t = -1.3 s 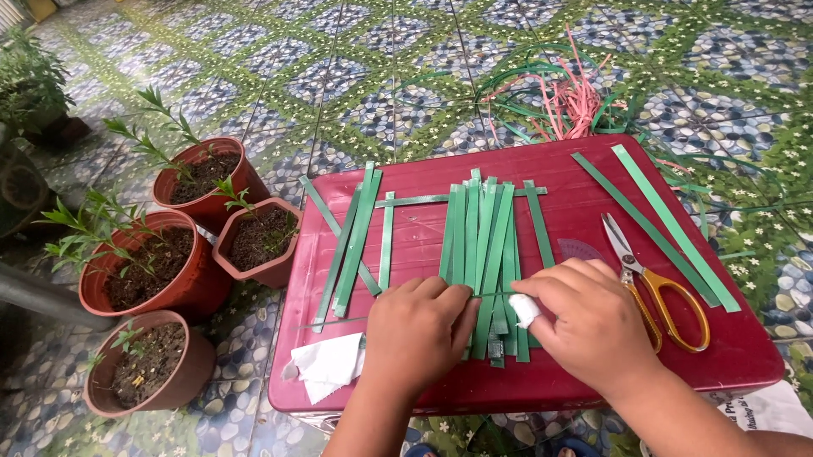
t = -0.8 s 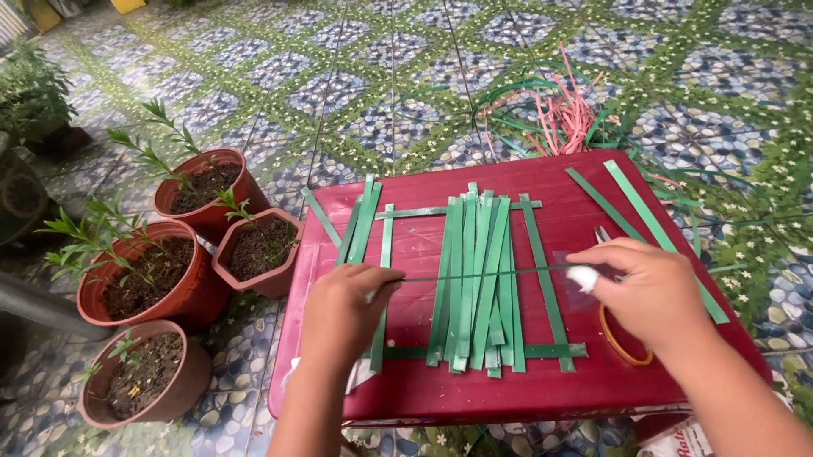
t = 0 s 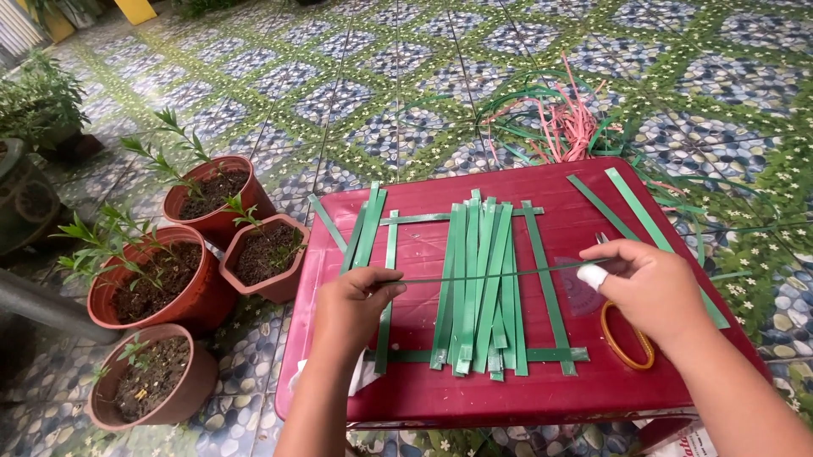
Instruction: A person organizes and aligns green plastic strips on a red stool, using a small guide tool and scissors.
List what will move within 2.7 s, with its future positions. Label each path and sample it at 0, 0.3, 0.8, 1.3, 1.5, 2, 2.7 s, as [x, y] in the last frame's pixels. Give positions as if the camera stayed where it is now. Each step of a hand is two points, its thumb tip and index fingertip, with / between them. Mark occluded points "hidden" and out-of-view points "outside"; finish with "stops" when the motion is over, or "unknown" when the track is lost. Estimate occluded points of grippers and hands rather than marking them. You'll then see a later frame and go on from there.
thin green plastic strip: [483, 275] [478, 293] [494, 319] [495, 313] [492, 314] stops
left hand: [401, 288]/[399, 277] [422, 293]/[418, 300] [480, 327]/[472, 340] [475, 320]/[469, 334] [475, 318]/[465, 336] [473, 316]/[481, 317] [456, 324]/[480, 323]
right hand: [585, 274]/[581, 258] [549, 293]/[531, 280] [520, 328]/[506, 316] [527, 321]/[512, 309] [526, 325]/[511, 313] [523, 323]/[506, 312] [530, 327]/[509, 318]

